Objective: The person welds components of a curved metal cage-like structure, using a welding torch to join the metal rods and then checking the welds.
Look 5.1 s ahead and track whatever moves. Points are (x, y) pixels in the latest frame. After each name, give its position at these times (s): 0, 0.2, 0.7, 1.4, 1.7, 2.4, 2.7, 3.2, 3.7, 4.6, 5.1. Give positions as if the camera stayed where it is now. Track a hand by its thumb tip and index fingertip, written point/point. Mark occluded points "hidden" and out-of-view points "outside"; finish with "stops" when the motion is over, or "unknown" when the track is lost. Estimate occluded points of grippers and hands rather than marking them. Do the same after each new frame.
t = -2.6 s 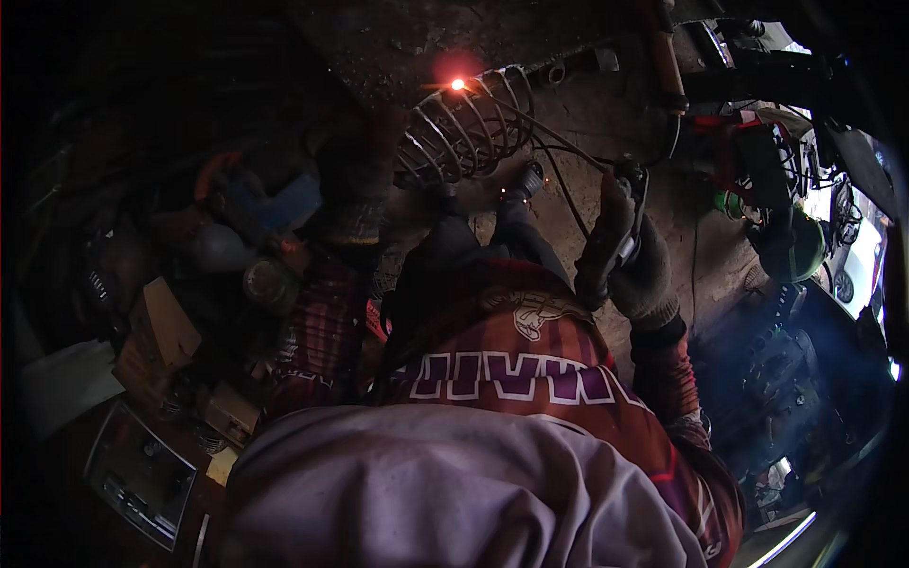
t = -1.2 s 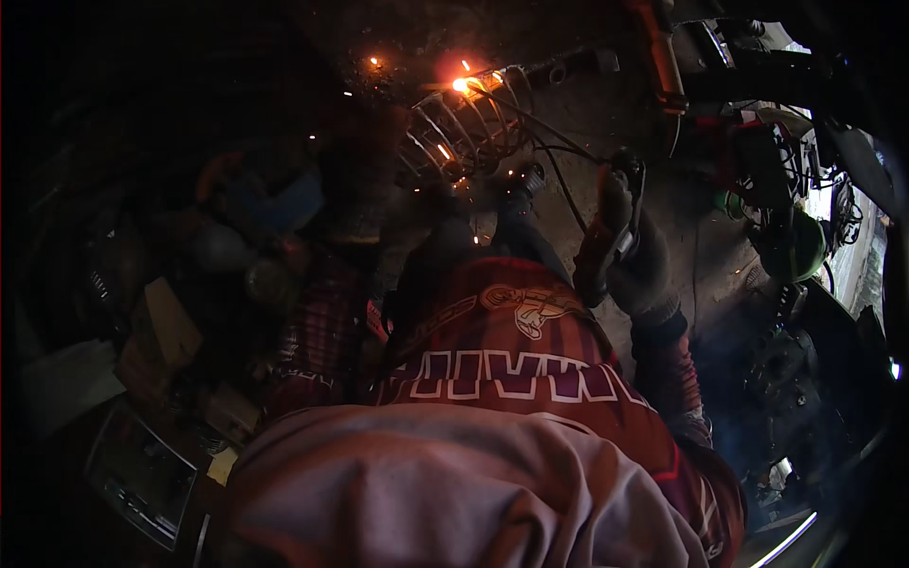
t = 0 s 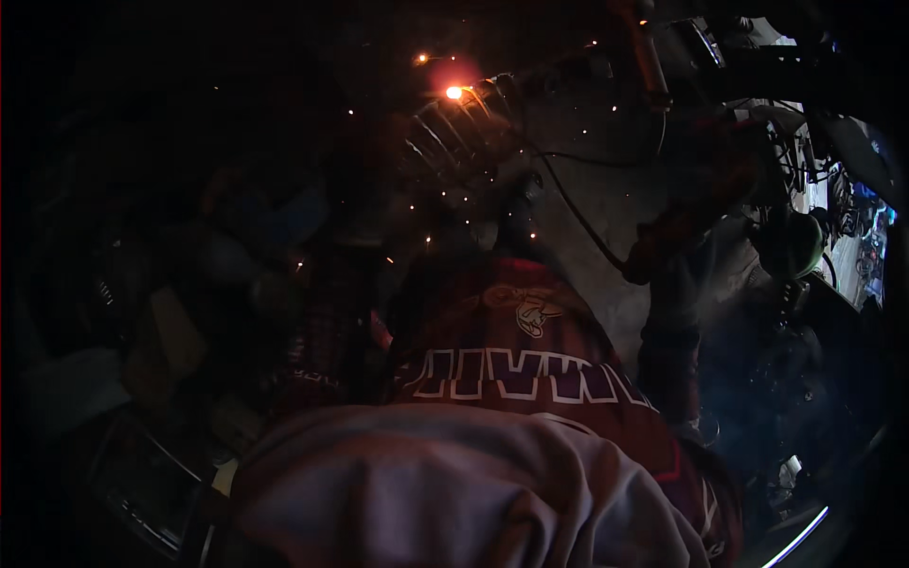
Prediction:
curved metal rod cage: (457, 135) (458, 134) (421, 140) (410, 168) (409, 153) (453, 143) (459, 138) (459, 142) (462, 141) (462, 147) (460, 150)
welding electrode holder with rod: (689, 220) (742, 234) (838, 180) (810, 61) (793, 51) hidden hidden hidden hidden hidden hidden
metal chipping hammer: hidden hidden outside outside outside outside outside hidden (566, 95) (526, 119) (504, 118)
left hand: (377, 144)/(377, 131) (378, 136)/(378, 123) (352, 126)/(350, 123) (360, 149)/(348, 136) (350, 134)/(343, 143) (385, 145)/(388, 124) (393, 127)/(381, 126) (402, 135)/(389, 119) (397, 127)/(394, 131) (390, 140)/(399, 115) (391, 138)/(397, 126)
right hand: (677, 228)/(682, 199) (744, 255)/(739, 218) (850, 179)/(851, 174) unknown

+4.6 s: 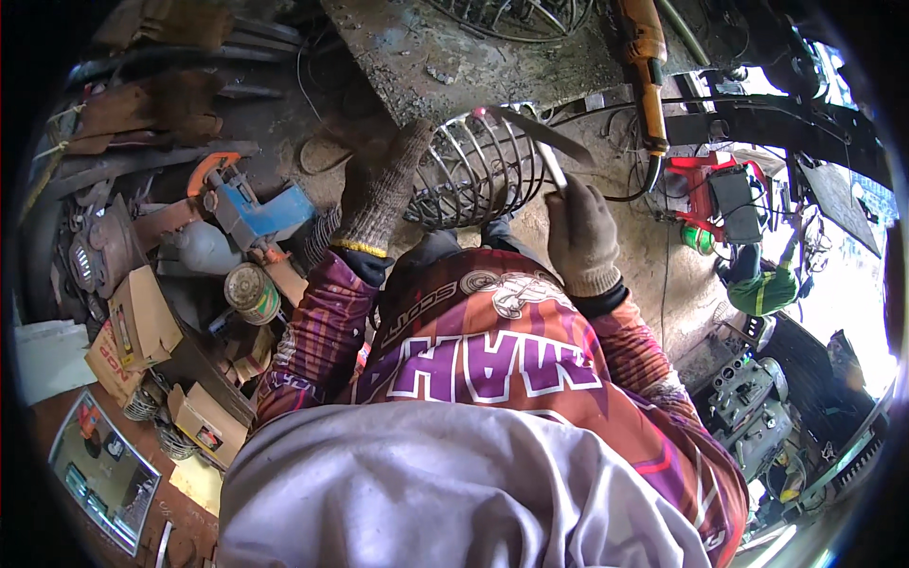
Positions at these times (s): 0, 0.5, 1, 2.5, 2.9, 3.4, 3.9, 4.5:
metal chipping hammer: (544, 151) (524, 147) (524, 147) (548, 131) (520, 142) (513, 152) (511, 158) (532, 133)
left hand: (405, 152)/(416, 129) (408, 150)/(412, 139) (419, 136)/(416, 144) (411, 154)/(414, 129) (415, 135)/(417, 146) (400, 149)/(413, 116) (401, 146)/(413, 115) (405, 144)/(409, 117)
right hand: (555, 199)/(562, 174) (551, 200)/(553, 173) (547, 205)/(547, 183) (562, 191)/(561, 170) (553, 188)/(556, 162) (553, 196)/(552, 168) (550, 190)/(548, 163) (560, 181)/(560, 157)

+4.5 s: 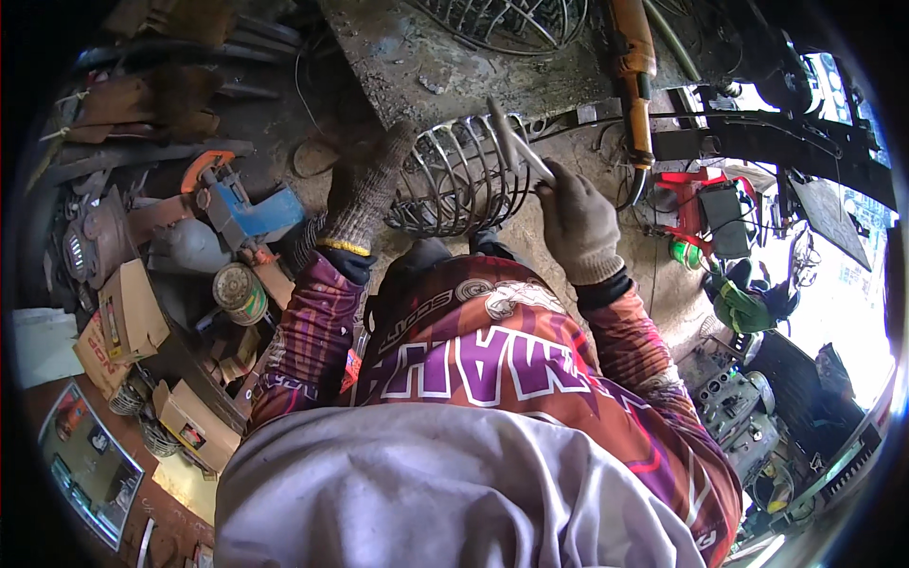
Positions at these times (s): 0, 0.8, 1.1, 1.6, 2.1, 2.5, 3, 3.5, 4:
curved metal rod cage: (457, 177) (472, 200) (479, 195) (476, 193) (457, 190) (446, 189) (413, 197) (416, 200) (432, 176)
metal chipping hammer: (517, 145) (601, 140) (594, 135) (588, 133) (584, 130) (586, 131) (590, 133) (683, 125) (665, 78)
left hand: (394, 152)/(399, 126) (410, 167)/(398, 177) (416, 166)/(402, 167) (406, 167)/(391, 167) (353, 168)/(351, 149) (332, 174)/(349, 148) (299, 159)/(318, 163) (301, 165)/(316, 162) (350, 147)/(348, 157)
right hand: (543, 193)/(544, 169) (588, 186)/(574, 176) (579, 183)/(570, 177) (577, 181)/(571, 170) (571, 181)/(564, 178) (570, 181)/(565, 174) (570, 181)/(566, 173) (653, 167)/(650, 154) (672, 83)/(667, 81)

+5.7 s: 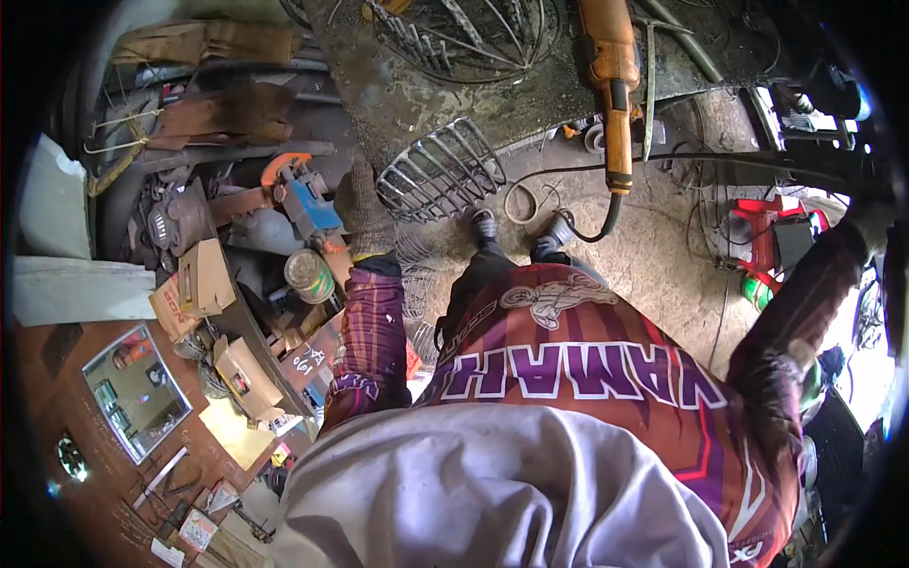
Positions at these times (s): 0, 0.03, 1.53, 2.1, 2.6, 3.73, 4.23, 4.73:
curved metal rod cage: (439, 170) (442, 167) (466, 177) stops
welding electrode holder with rod: (869, 192) (870, 194) (561, 294) (562, 295) (559, 291) (573, 290) (566, 290) (577, 291)
left hand: (374, 166)/(369, 166) (372, 165)/(370, 166) (405, 176)/(391, 169) (395, 172)/(384, 168) (400, 174)/(388, 169) (399, 165)/(387, 155) (383, 168)/(379, 158) (393, 170)/(387, 162)
right hand: (840, 153)/(838, 153) (839, 162)/(838, 159) (535, 301)/(558, 289) (539, 308)/(562, 288) (538, 306)/(556, 280) (549, 309)/(568, 284) (540, 309)/(564, 286) (550, 311)/(571, 279)

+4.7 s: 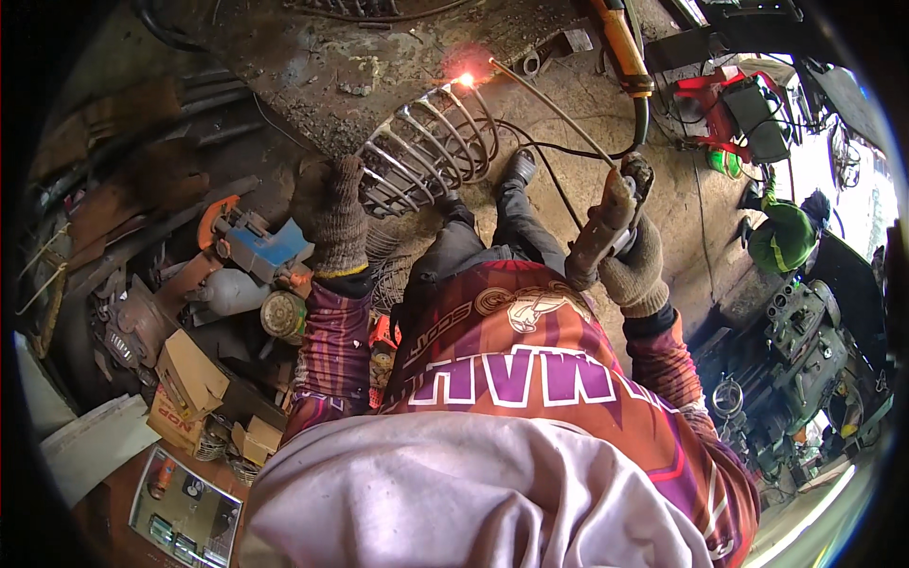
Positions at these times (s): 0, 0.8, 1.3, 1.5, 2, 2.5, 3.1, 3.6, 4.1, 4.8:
curved metal rod cage: (426, 148) (426, 145) (420, 150) (408, 153) (438, 154) (438, 157) (371, 187) (361, 169) (351, 176) (452, 146)
welding electrode holder with rod: (609, 220) (630, 202) (640, 197) (635, 198) (638, 190) (649, 193) (727, 192) (733, 199) (725, 196) (656, 174)
left hand: (343, 166)/(332, 160) (324, 148)/(325, 153) (306, 151)/(312, 157) (296, 153)/(305, 158) (327, 154)/(313, 146) (325, 165)/(302, 164) (170, 186)/(292, 168) (227, 176)/(269, 161) (310, 215)/(322, 142) (414, 179)/(410, 101)
right hand: (590, 251)/(596, 209) (609, 233)/(615, 186) (609, 219)/(620, 190) (603, 222)/(615, 192) (608, 214)/(619, 185) (616, 213)/(628, 185) (693, 204)/(701, 174) (710, 204)/(700, 177) (698, 205)/(695, 178) (606, 198)/(580, 128)

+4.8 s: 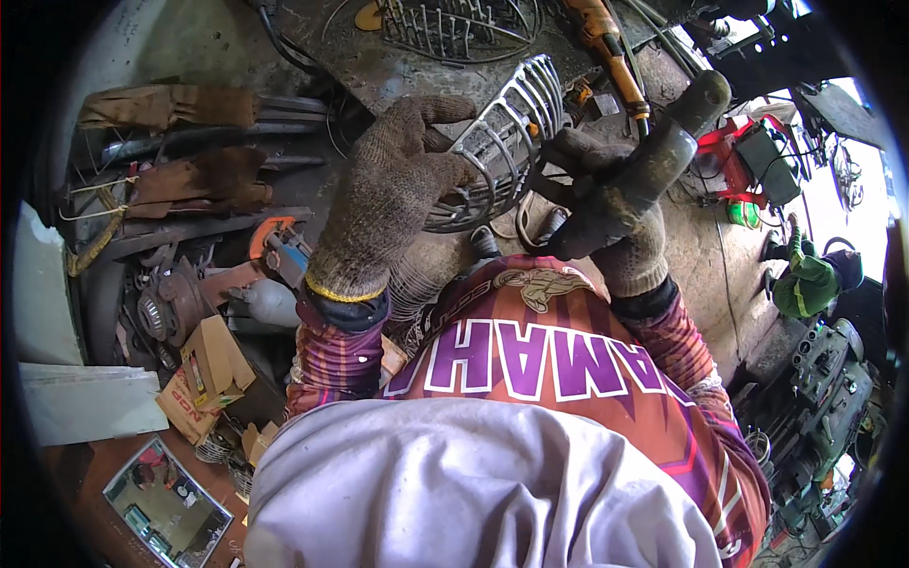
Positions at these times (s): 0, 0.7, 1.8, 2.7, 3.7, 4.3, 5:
curved metal rod cage: (494, 148) (505, 161) (492, 146) (509, 146) (515, 131) (515, 134) (508, 122)
welding electrode holder with rod: (642, 168) (632, 168) (666, 180) (668, 182) (675, 174) stops
left hand: (467, 164)/(467, 116) (483, 165)/(486, 124) (428, 129)/(427, 92) (446, 120)/(465, 71) (437, 85)/(458, 48) (440, 113)/(446, 67) (451, 144)/(447, 77)
right hand: (605, 186)/(585, 143) (594, 196)/(587, 144) (646, 198)/(617, 162) (659, 194)/(627, 164) (668, 186)/(641, 159) (669, 180)/(641, 154) (667, 183)/(636, 154)

